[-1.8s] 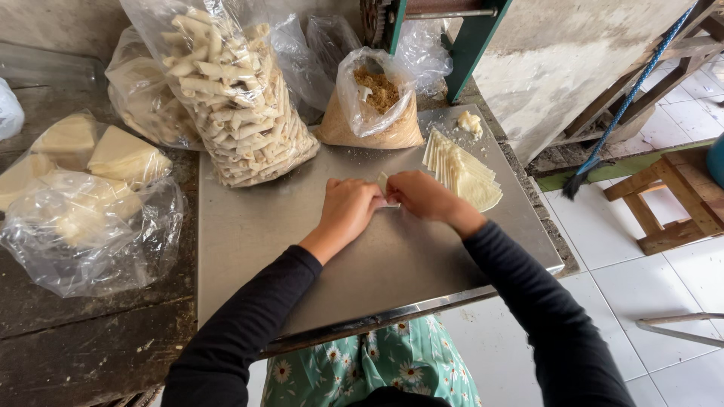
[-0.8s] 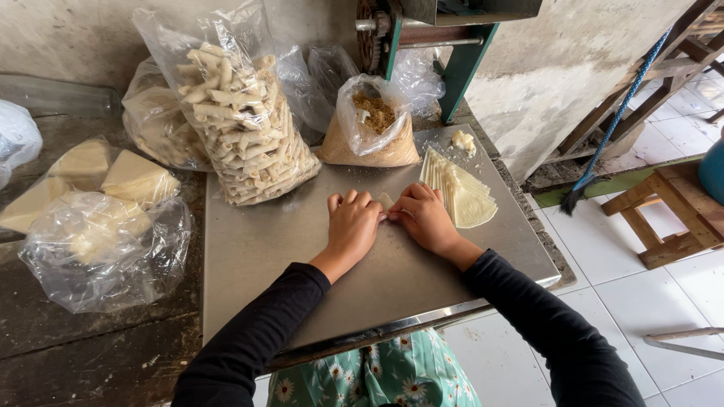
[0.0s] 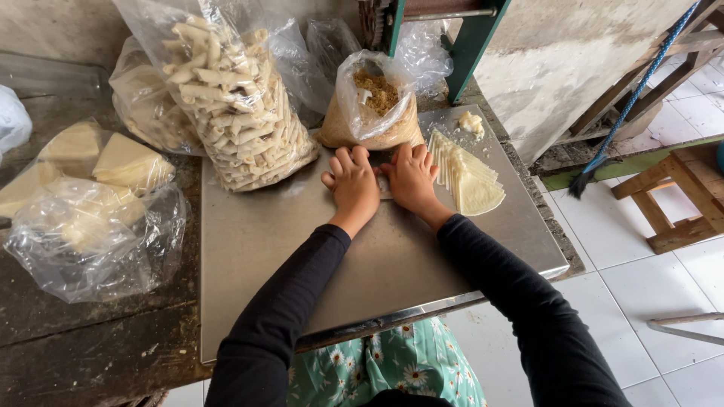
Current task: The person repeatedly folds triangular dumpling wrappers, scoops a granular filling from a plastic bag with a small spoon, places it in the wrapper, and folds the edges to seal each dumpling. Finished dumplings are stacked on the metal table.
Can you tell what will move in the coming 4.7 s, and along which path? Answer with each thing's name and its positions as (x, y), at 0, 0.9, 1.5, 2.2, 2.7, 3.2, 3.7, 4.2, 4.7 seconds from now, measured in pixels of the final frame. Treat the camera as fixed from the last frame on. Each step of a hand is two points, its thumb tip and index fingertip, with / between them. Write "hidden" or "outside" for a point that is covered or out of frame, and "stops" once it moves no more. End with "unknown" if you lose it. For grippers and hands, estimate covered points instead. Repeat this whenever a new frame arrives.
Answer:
small pale plastic spoon: (363, 96) (363, 96) (363, 96) (363, 96) (364, 93) (388, 78) (391, 86) (411, 86) (417, 197)
triangular dumpling wrapper: hidden (479, 189) (481, 189) (401, 206) (397, 206) stops
right hand: (384, 167)/(398, 158) (498, 181)/(500, 181) (485, 203)/(486, 196) (401, 193)/(400, 187) (359, 101)/(355, 89) (390, 60)/(393, 65) (398, 69)/(397, 75) (443, 73)/(434, 79) (430, 190)/(423, 191)

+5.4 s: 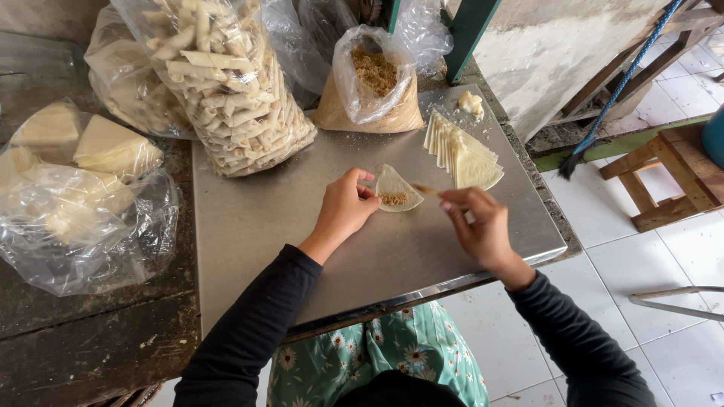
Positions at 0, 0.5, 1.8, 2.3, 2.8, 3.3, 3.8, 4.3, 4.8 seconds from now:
small pale plastic spoon: (431, 191) (383, 57) (404, 198) (437, 140) (369, 74) stops
left hand: (378, 200)/(370, 181) (378, 199)/(370, 180) (379, 199)/(370, 179) (380, 191)/(371, 179) (386, 196)/(377, 180) (390, 196)/(380, 185) (389, 196)/(384, 194) (389, 209)/(386, 202) (387, 190)/(379, 188)
right hand: (445, 200)/(444, 195) (395, 44)/(394, 44) (419, 211)/(413, 199) (469, 151)/(459, 143) (383, 91)/(386, 79) (417, 200)/(425, 193) (404, 197)/(407, 189) (398, 208)/(394, 197) (390, 186)/(394, 186)

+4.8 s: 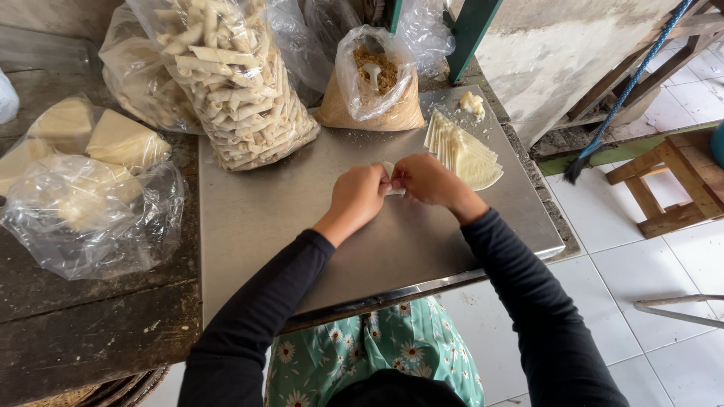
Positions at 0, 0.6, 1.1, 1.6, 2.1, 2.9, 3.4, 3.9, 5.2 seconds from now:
left hand: (390, 187)/(383, 185) (384, 192)/(379, 194) (388, 182)/(382, 185) (385, 175)/(381, 177) (386, 190)/(383, 189) (399, 184)/(385, 181) outside outside (461, 184)/(460, 175)
right hand: (394, 183)/(398, 183) (397, 196)/(400, 188) (398, 182)/(398, 177) (396, 175)/(400, 171) (402, 187)/(403, 186) (409, 137)/(416, 137) (459, 120)/(459, 124) (480, 124)/(480, 125) (488, 155)/(489, 153)

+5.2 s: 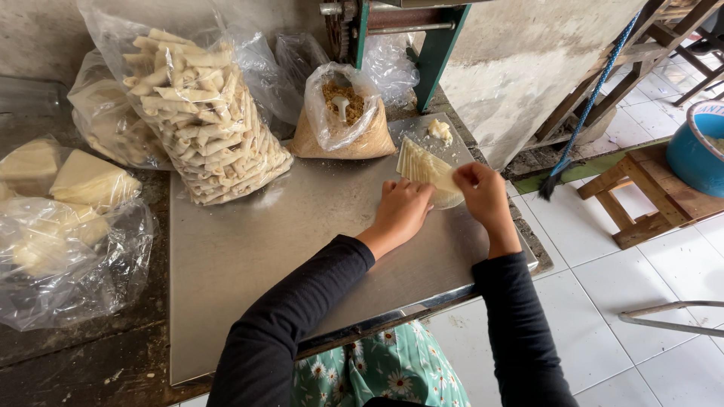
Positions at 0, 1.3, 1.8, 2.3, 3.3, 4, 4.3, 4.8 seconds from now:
small pale plastic spoon: (342, 106) (332, 94) (347, 89) (355, 88) (361, 85) (383, 94) (395, 184) (379, 211)
triangular dumpling wrapper: (442, 184) (375, 205) (372, 206) (372, 205) (374, 204) (372, 208) stops
left hand: (431, 206)/(430, 197) (358, 212)/(350, 210) (359, 210)/(351, 207) (355, 212)/(350, 203) stops
right hand: (455, 177)/(456, 174) (339, 105)/(334, 106) (348, 62)/(352, 69) (365, 61)/(361, 69) (384, 57)/(377, 65) (419, 80)/(409, 86) (425, 163)/(414, 169) (397, 213)/(393, 210)

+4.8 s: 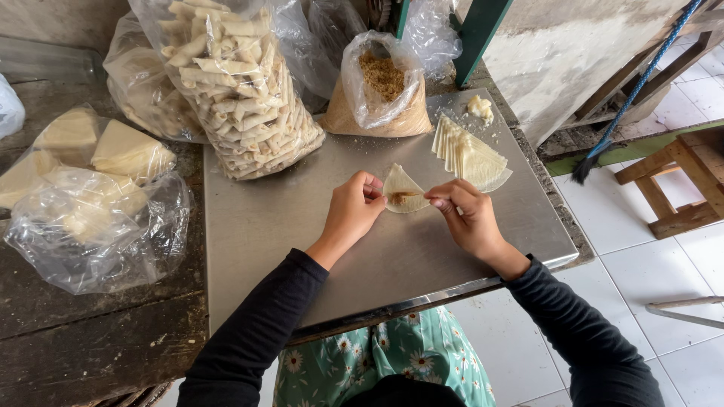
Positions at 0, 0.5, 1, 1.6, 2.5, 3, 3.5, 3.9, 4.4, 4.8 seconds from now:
small pale plastic spoon: (414, 196) (434, 154) (386, 85) stops
right hand: (435, 199)/(430, 195) (474, 138)/(460, 143) (413, 123)/(419, 115) (390, 201)/(405, 183) (394, 203)/(399, 168) (402, 201)/(406, 165) (399, 196)/(404, 161) (407, 199)/(409, 162) (398, 194)/(401, 159) (395, 189)/(399, 157)

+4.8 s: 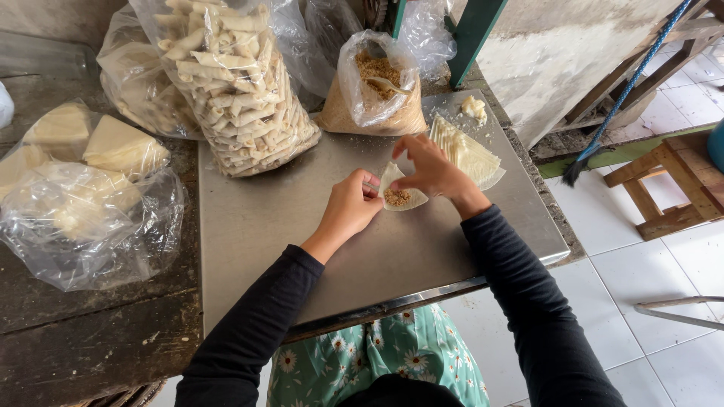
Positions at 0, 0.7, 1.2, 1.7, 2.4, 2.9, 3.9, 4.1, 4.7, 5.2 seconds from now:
small pale plastic spoon: (385, 85) (390, 63) (408, 64) (421, 158) (423, 195) (425, 198) (385, 84) stops
left hand: (381, 199)/(374, 183) (383, 199)/(375, 185) (383, 199)/(375, 185) (382, 200)/(375, 185) (382, 199)/(374, 185) (382, 199)/(374, 183) (389, 196)/(383, 183) (393, 196)/(386, 191) (394, 195)/(391, 197) (392, 200)/(390, 199)
right hand: (392, 188)/(397, 157) (404, 54)/(401, 54) (440, 39)/(427, 50) (461, 142)/(447, 146) (440, 197)/(429, 192) (450, 220)/(437, 208) (426, 195)/(432, 184) (424, 201)/(431, 196) (420, 194)/(427, 192) (407, 200)/(402, 189)

